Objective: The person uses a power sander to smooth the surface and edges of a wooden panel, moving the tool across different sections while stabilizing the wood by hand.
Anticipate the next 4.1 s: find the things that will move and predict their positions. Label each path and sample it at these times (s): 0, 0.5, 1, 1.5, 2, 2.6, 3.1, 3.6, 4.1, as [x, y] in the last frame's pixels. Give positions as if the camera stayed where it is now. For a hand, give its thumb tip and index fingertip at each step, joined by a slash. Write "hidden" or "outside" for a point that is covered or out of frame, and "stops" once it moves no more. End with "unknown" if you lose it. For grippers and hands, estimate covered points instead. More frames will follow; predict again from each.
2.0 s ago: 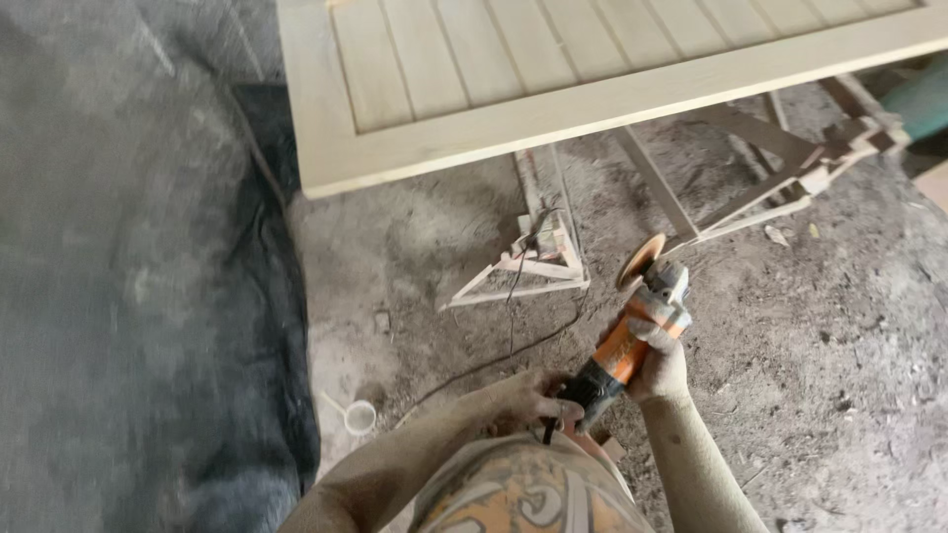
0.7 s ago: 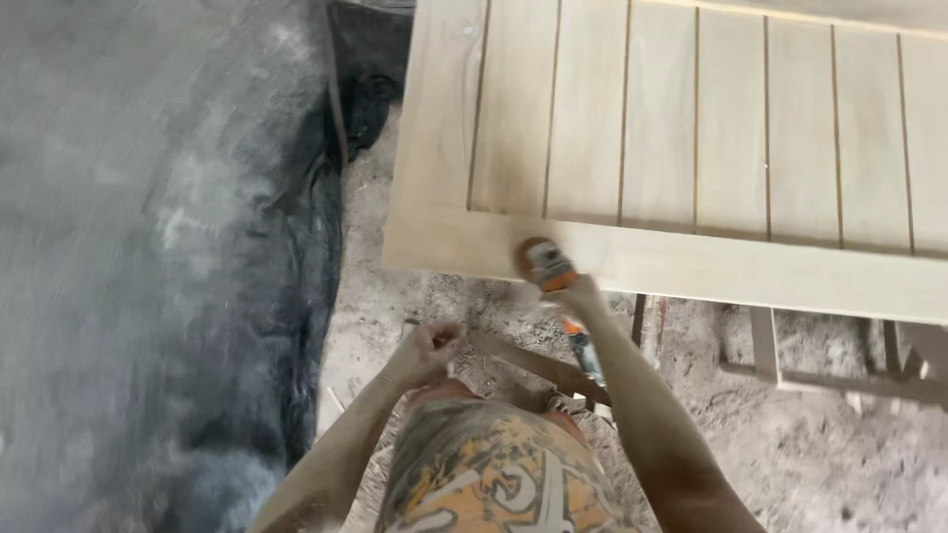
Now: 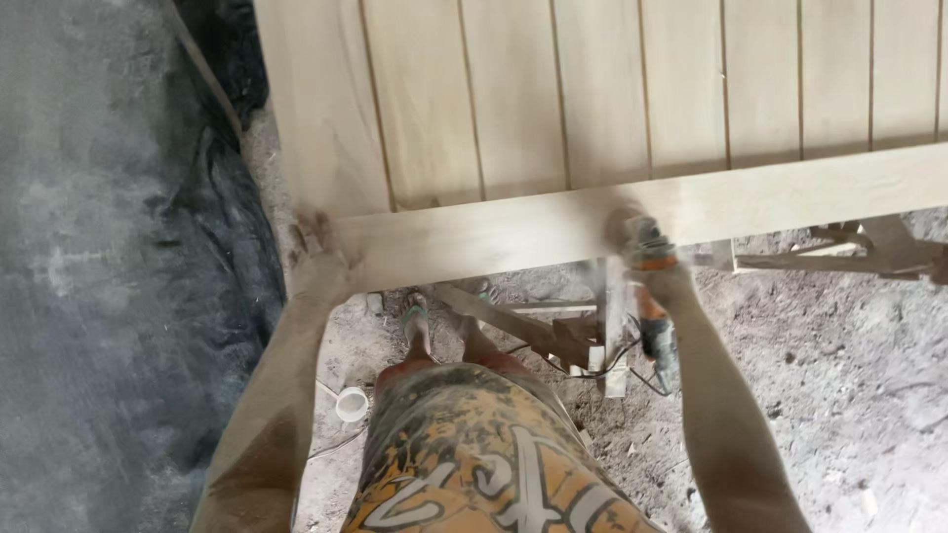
orange and black corded power sander: [649, 281] [689, 246] [480, 263] [373, 285] [554, 260] [421, 268] [379, 299] [591, 291] [759, 249]
left hand: [368, 251]/[318, 211] [359, 264]/[319, 221] [272, 286]/[260, 272] [226, 415]/[230, 421] [252, 377]/[251, 369] [241, 384]/[239, 379] [249, 366]/[249, 363] [283, 329]/[294, 325] [397, 277]/[330, 252]
right hand: [627, 276]/[639, 268] [679, 218]/[676, 208] [458, 276]/[475, 264] [358, 307]/[372, 288] [530, 252]/[546, 244] [401, 290]/[418, 276] [361, 329]/[378, 312] [567, 288]/[581, 278] [740, 236]/[747, 225]

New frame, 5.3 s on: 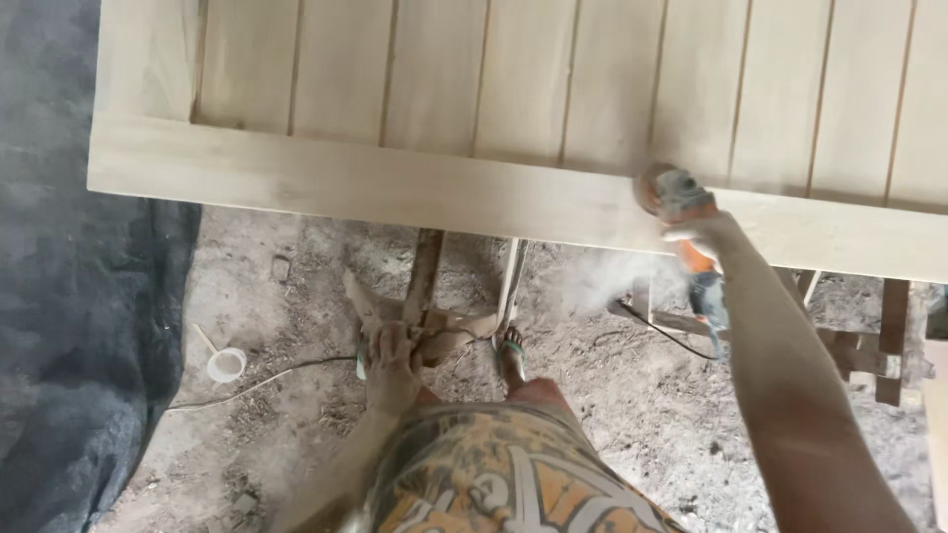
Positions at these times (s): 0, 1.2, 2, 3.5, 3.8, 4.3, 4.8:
orange and black corded power sander: [692, 240] [544, 234] [900, 298] [770, 275] [903, 291] [689, 246] [458, 212]
left hand: [419, 354]/[404, 324] [447, 431]/[434, 422] [549, 378]/[535, 369] [481, 420]/[471, 417] [539, 375]/[529, 366] [499, 427]/[487, 418] [485, 488]/[479, 477]
right hand: [667, 238]/[676, 228] [512, 235]/[527, 223] [882, 285]/[891, 275] [745, 268]/[748, 253] [883, 271]/[889, 256] [661, 249]/[669, 237] [428, 221]/[421, 201]

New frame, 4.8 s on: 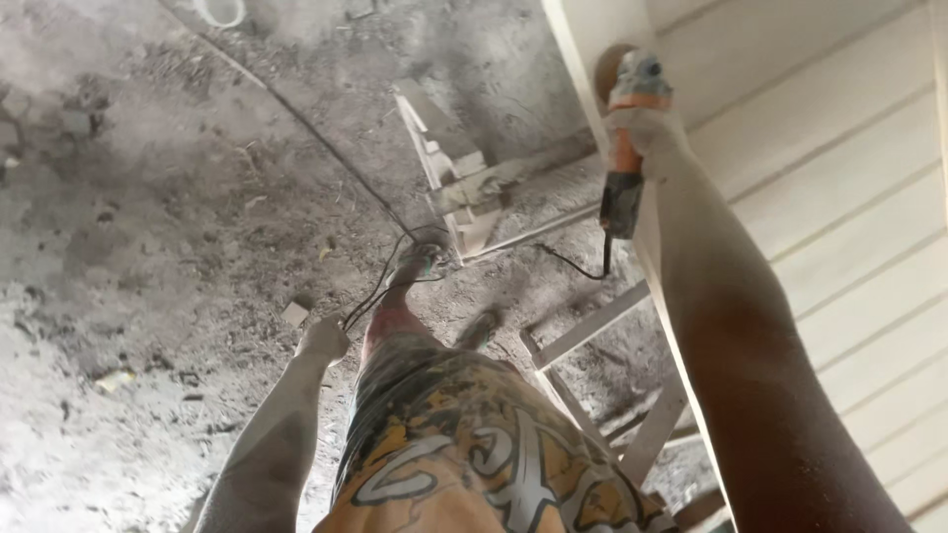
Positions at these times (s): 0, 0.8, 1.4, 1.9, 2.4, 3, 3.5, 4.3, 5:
orange and black corded power sander: [630, 136] [694, 434] outside [726, 399] [712, 442] outside outside outside outside
left hand: [341, 330]/[342, 318] [431, 276]/[424, 269] [517, 384]/[510, 371] [478, 383]/[473, 371] [452, 409]/[439, 393] [530, 434]/[521, 421] [539, 474]/[532, 454] [523, 480]/[512, 467] [529, 487]/[524, 466]
right hand: [608, 112]/[618, 93] [694, 414]/[696, 413] [753, 527]/[752, 526] [713, 389]/[722, 382] [701, 427]/[706, 420] outside outside outside outside

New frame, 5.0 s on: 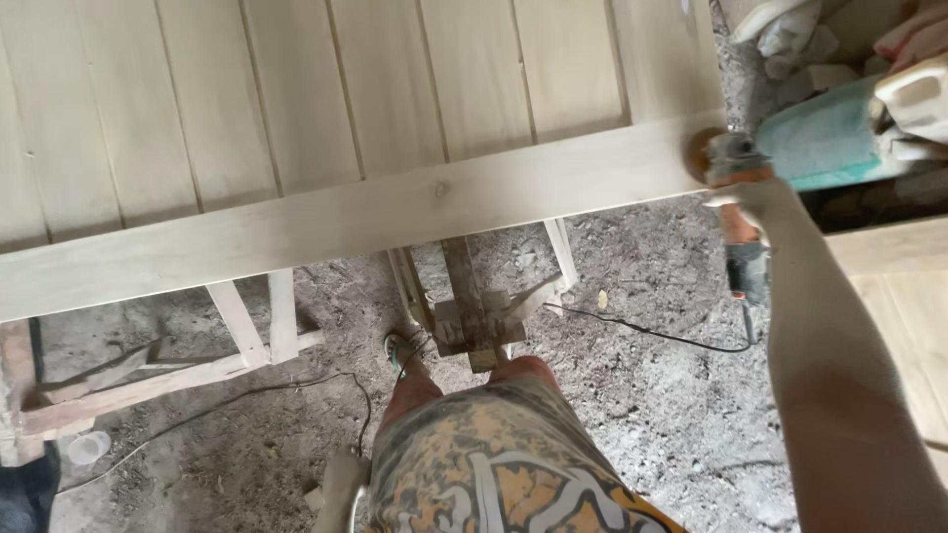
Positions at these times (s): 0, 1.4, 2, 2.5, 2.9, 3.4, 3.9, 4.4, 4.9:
orange and black corded power sander: [739, 210] [616, 205] [710, 201] [472, 225] [366, 264] [621, 241] [528, 364] [279, 284] [382, 276]
left hand: [363, 457]/[359, 443] [361, 448]/[358, 440] [356, 473]/[352, 470] [318, 492]/[313, 465] [281, 491]/[280, 481] [306, 467]/[308, 458] [260, 448]/[258, 441] [218, 459]/[220, 451] [246, 473]/[249, 477]
right hand: [704, 204]/[721, 190] [589, 220]/[600, 201] [677, 184]/[692, 178] [446, 236]/[460, 221] [346, 276]/[364, 252] [590, 231]/[610, 215] [526, 349]/[529, 337] [250, 293]/[271, 278] [352, 279]/[376, 262]

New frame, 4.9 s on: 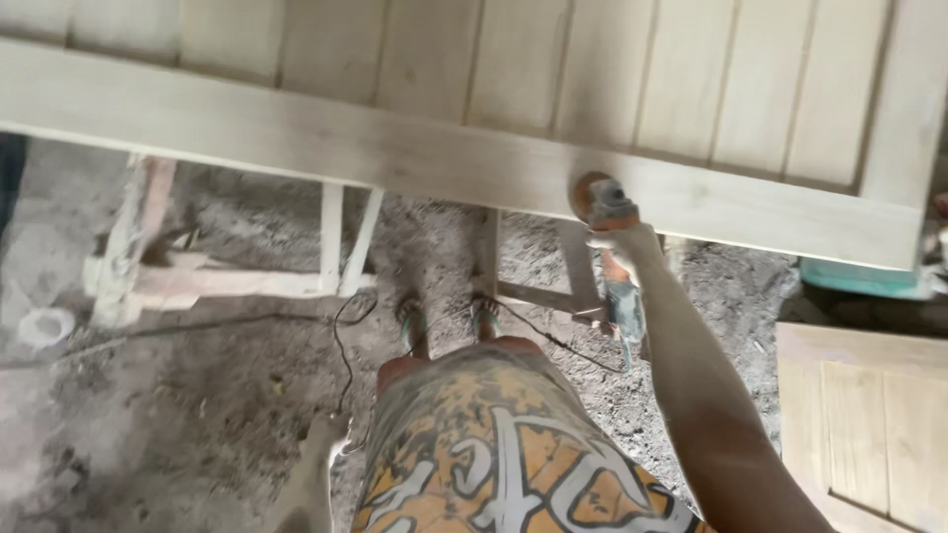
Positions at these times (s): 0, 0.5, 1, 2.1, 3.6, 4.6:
orange and black corded power sander: [616, 252] [669, 262] [402, 203] [630, 252] [387, 208] [466, 180]
left hand: [353, 405]/[343, 410] [357, 370]/[346, 355] [259, 427]/[259, 425] [280, 347]/[275, 344] [169, 411]/[170, 419] [182, 384]/[189, 389]
right hand: [587, 245]/[604, 237] [649, 240]/[657, 232] [370, 210]/[390, 197] [613, 227]/[623, 223] [355, 204]/[372, 195] [432, 174]/[446, 164]

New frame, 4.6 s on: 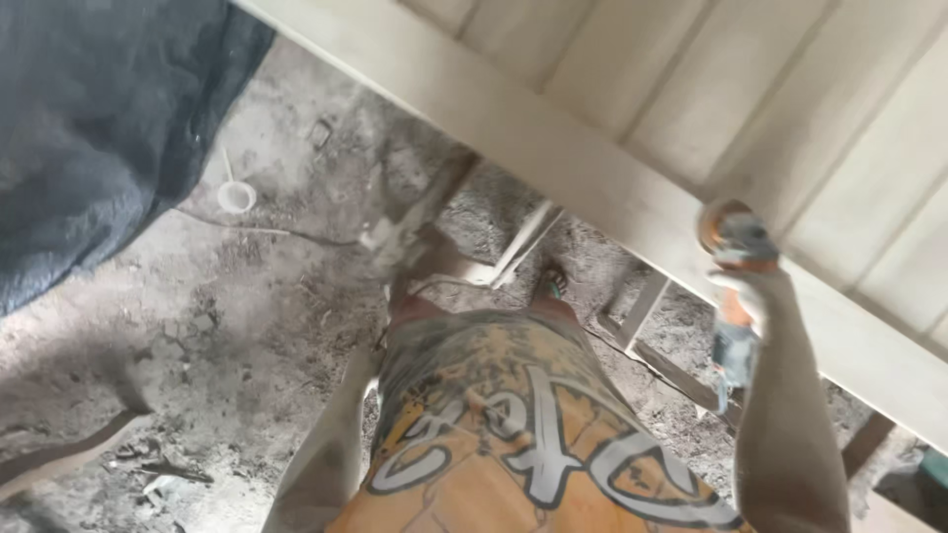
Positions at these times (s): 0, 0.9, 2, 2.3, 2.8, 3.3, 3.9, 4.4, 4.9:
orange and black corded power sander: [736, 293] [475, 234] [272, 150] [287, 30] outside outside outside outside outside
left hand: [387, 343]/[384, 344] [253, 359]/[249, 357] [142, 36]/[152, 25] outside outside outside outside outside outside
right hand: [703, 272]/[716, 264] [451, 230]/[464, 209] [261, 138]/[302, 126] [284, 6]/[321, 9] outside outside outside outside outside

